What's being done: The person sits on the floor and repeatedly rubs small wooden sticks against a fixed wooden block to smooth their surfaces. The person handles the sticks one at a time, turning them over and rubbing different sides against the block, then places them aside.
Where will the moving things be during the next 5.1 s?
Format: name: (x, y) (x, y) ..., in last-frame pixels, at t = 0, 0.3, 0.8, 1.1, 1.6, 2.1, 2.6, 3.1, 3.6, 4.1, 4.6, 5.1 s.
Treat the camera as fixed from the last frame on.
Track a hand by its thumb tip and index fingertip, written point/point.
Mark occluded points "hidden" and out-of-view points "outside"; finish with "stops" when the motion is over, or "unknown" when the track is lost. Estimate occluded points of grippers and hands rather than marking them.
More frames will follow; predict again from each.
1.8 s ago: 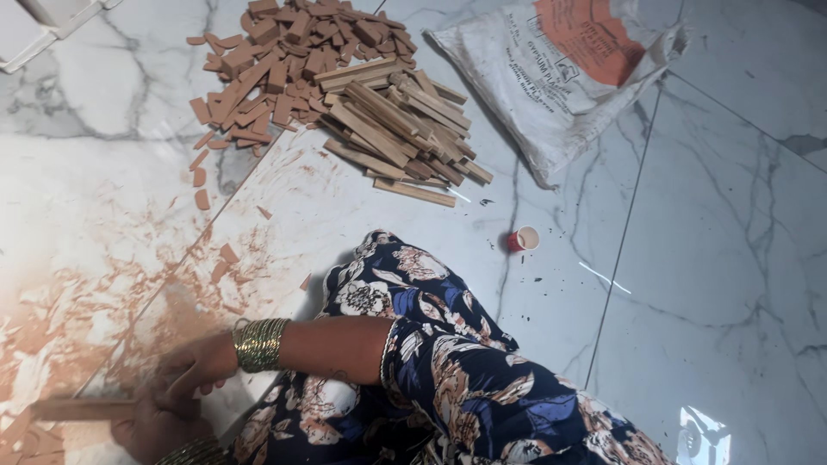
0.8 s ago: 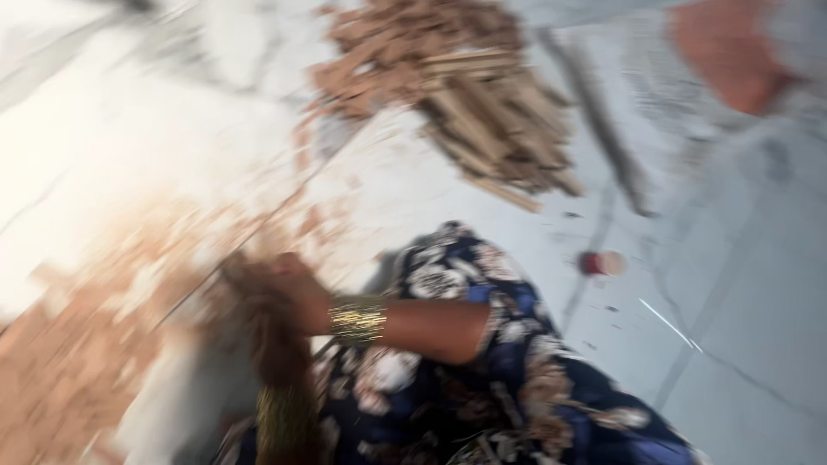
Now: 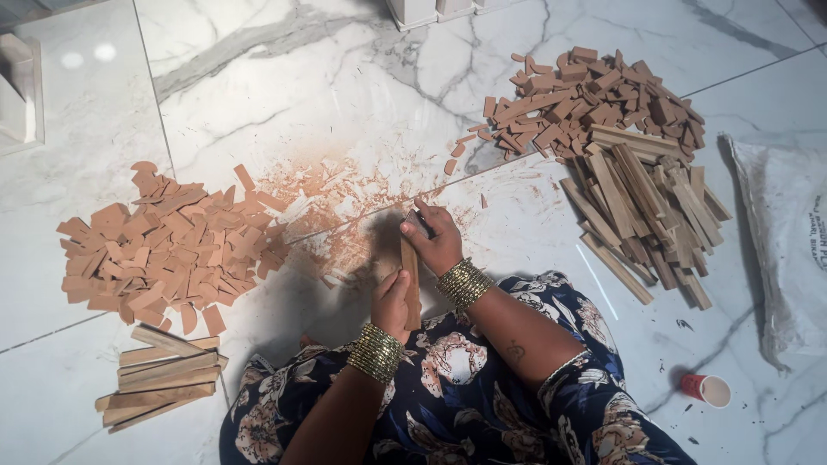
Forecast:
flat wooden stick: (410, 278) (364, 237) (358, 238) (409, 266) (409, 265) (380, 254) (379, 255) (387, 252) (380, 254) (387, 256) (397, 253) (393, 250)
small dark scraping tool: (424, 225) (390, 273) (389, 279) (419, 230) (418, 230) (397, 246) (390, 262) (396, 245) (392, 253) (401, 254) (413, 254) (405, 255)
left hand: (399, 272)/(408, 268) (367, 254)/(380, 252) (360, 250)/(376, 254) (396, 259)/(408, 264) (392, 257)/(404, 268) (367, 256)/(387, 238) (363, 257)/(389, 240) (356, 260)/(384, 234) (351, 261)/(381, 237) (356, 259)/(385, 238) (374, 252)/(397, 235) (372, 250)/(392, 243)
right hand: (403, 233)/(410, 211) (382, 276)/(379, 261) (380, 282)/(374, 264) (401, 238)/(401, 221) (400, 238)/(399, 223) (383, 251)/(378, 237) (379, 271)/(373, 252) (386, 256)/(379, 239) (380, 264)/(373, 248) (386, 263)/(379, 247) (397, 255)/(393, 237) (393, 259)/(389, 244)

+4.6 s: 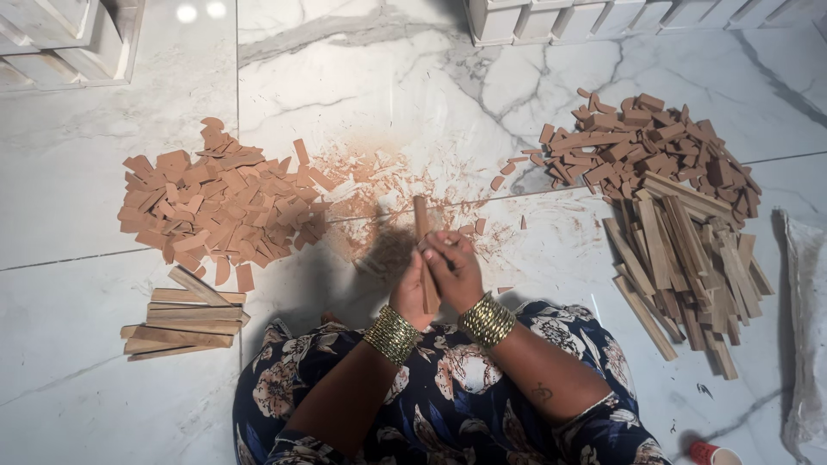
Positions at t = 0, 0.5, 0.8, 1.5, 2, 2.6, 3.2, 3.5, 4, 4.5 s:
flat wooden stick: (426, 254) (422, 251) (376, 227) (419, 254) (410, 258) (372, 240) (402, 250) (388, 244) (378, 239) (391, 240)
small dark scraping tool: (443, 258) (435, 258) (411, 283) hidden hidden (404, 286) (424, 268) (419, 283) (412, 290) (419, 281)
left hand: (406, 249)/(430, 238) (402, 247)/(422, 244) (370, 229)/(382, 229) (405, 248)/(417, 252) (403, 252)/(415, 250) (372, 236)/(382, 240) (392, 244)/(405, 250) (385, 241)/(397, 245) (377, 234)/(388, 244) (385, 238)/(396, 247)
right hand: (428, 256)/(427, 238) (423, 259)/(421, 244) (404, 290)/(399, 269) (429, 258)/(426, 245) (419, 264)/(414, 254) (398, 287)/(393, 274) (413, 267)/(409, 255) (408, 281)/(404, 267) (404, 287)/(398, 273) (409, 280)/(404, 268)

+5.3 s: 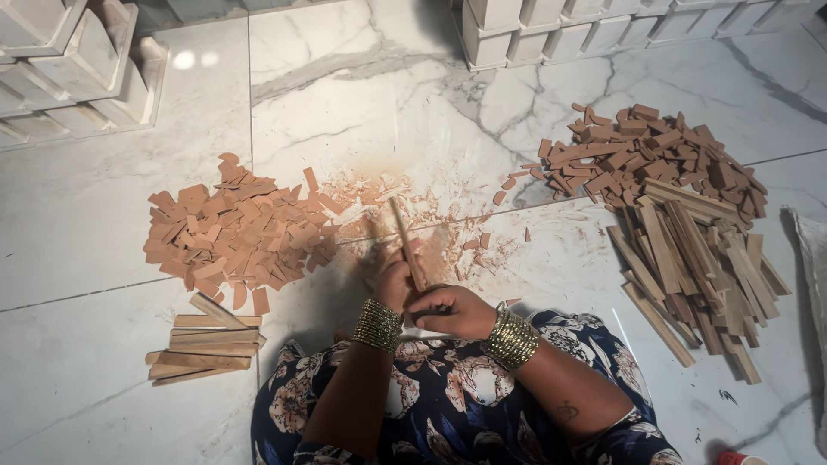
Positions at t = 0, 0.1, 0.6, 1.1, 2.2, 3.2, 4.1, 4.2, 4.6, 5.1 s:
flat wooden stick: (408, 248) (385, 244) (439, 270) (455, 282) (441, 273) (423, 282) (443, 286) (435, 280) (437, 279) (428, 278)
small dark scraping tool: (432, 311) (437, 296) (454, 267) (481, 235) (460, 251) hidden hidden hidden hidden (455, 269)
left hand: (412, 263)/(422, 239) (393, 255)/(401, 237) (426, 269)/(435, 279) (448, 285)/(457, 290) (430, 288)/(435, 268) (424, 289)/(422, 282) (431, 292)/(432, 285) (428, 291)/(427, 283) (432, 292)/(427, 286) (426, 288)/(423, 280)
right hand: (422, 322)/(410, 309) (428, 309)/(418, 294) (437, 268)/(434, 253) (461, 232)/(467, 217) (457, 241)/(445, 235) (447, 261)/(446, 244) (462, 242)/(454, 240) (465, 239)/(456, 235) (462, 243)/(450, 236) (453, 250)/(442, 251)

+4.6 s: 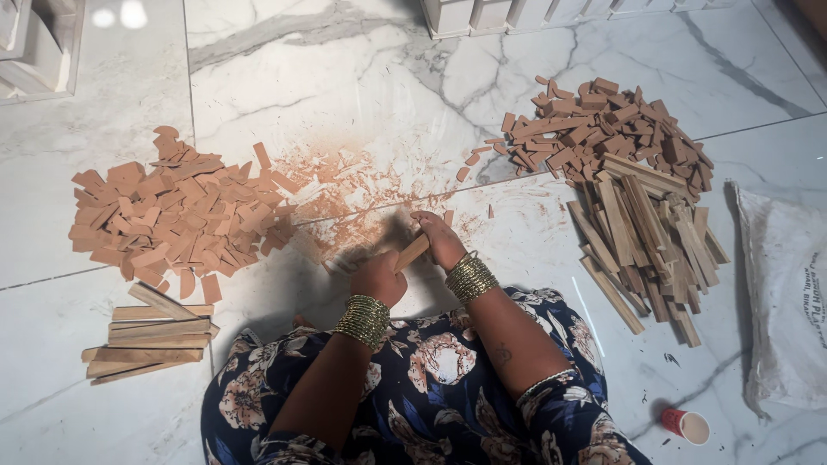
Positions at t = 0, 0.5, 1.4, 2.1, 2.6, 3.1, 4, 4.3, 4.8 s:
flat wooden stick: (402, 258) (393, 257) (400, 257) (403, 248) (400, 250) (400, 251) hidden hidden (396, 279)
small dark scraping tool: hidden (420, 247) (423, 232) (423, 218) (438, 228) hidden hidden hidden hidden
left hand: (396, 271)/(392, 265) (391, 268)/(387, 259) (400, 268)/(394, 257) (404, 260)/(400, 243) (403, 253)/(399, 243) (403, 255)/(394, 250) (409, 266)/(406, 255) (413, 266)/(412, 255) (392, 251)/(408, 254)
right hand: (426, 220)/(414, 214) (417, 228)/(406, 229) (428, 218)/(416, 219) (429, 214)/(422, 203) (445, 208)/(431, 203) (428, 215)/(432, 205) (399, 244)/(394, 220) (393, 241)/(392, 232) (427, 216)/(435, 198)

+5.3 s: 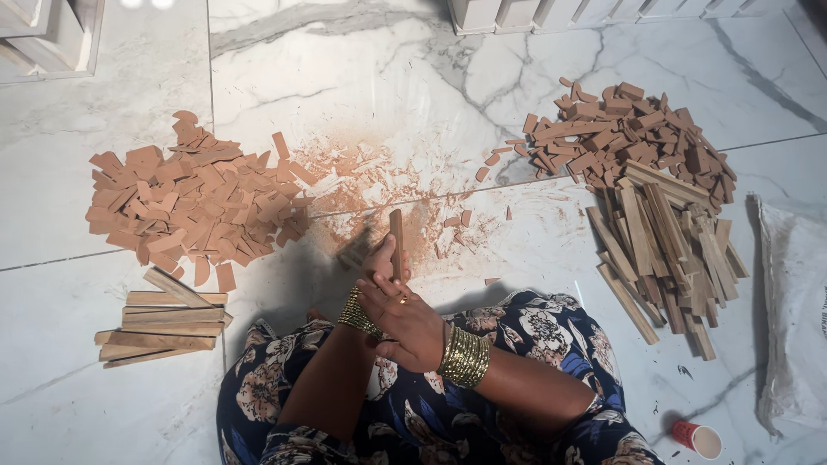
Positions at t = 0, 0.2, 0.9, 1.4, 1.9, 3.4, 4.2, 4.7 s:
flat wooden stick: (397, 256) (415, 265) (375, 251) (396, 241) (419, 269) (361, 249) (387, 221) (414, 222)
small dark scraping tool: hidden hidden hidden (437, 226) (412, 232) hidden hidden hidden
left hand: (390, 237)/(402, 242) (412, 248)/(424, 254) (367, 232)/(374, 233) (386, 225)/(395, 228) (413, 242)/(427, 247) (342, 222)/(357, 207) (374, 228)/(391, 215) (394, 240)/(407, 226)
right hand: (382, 343)/(367, 294) (399, 302)/(394, 249) (429, 237)/(437, 206) (431, 239)/(427, 219) (419, 251)/(403, 230) (388, 296)/(368, 271) (391, 281)/(377, 245) (399, 281)/(385, 250)

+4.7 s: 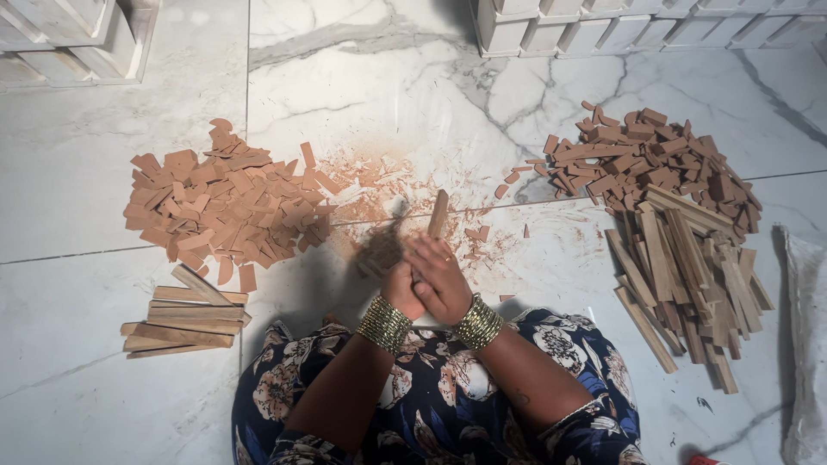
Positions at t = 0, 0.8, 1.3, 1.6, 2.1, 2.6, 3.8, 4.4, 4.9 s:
flat wooden stick: (432, 235) (405, 237) (492, 280) (415, 283) (202, 325) (187, 313) hidden hidden (180, 318)
small dark scraping tool: hidden hidden (516, 241) (469, 245) hidden hidden hidden hidden hidden
pale wooden stick: hidden hidden hidden hidden hidden hidden hidden (595, 258) (554, 245)
left hand: (411, 251)/(424, 239) (421, 255)/(428, 254) (485, 296)/(489, 275) (411, 306)/(418, 283) (252, 318)/(219, 303) (216, 321)/(202, 310) (470, 310)/(480, 305) (481, 308)/(490, 302) (466, 286)/(470, 275)
right hand: (414, 292)/(402, 260) (410, 287)/(394, 258) (517, 232)/(515, 223) (471, 237)/(466, 227) (259, 332)/(252, 321) (229, 348)/(223, 335) (653, 262)/(664, 248) (582, 271)/(605, 250) (549, 243)/(548, 224)

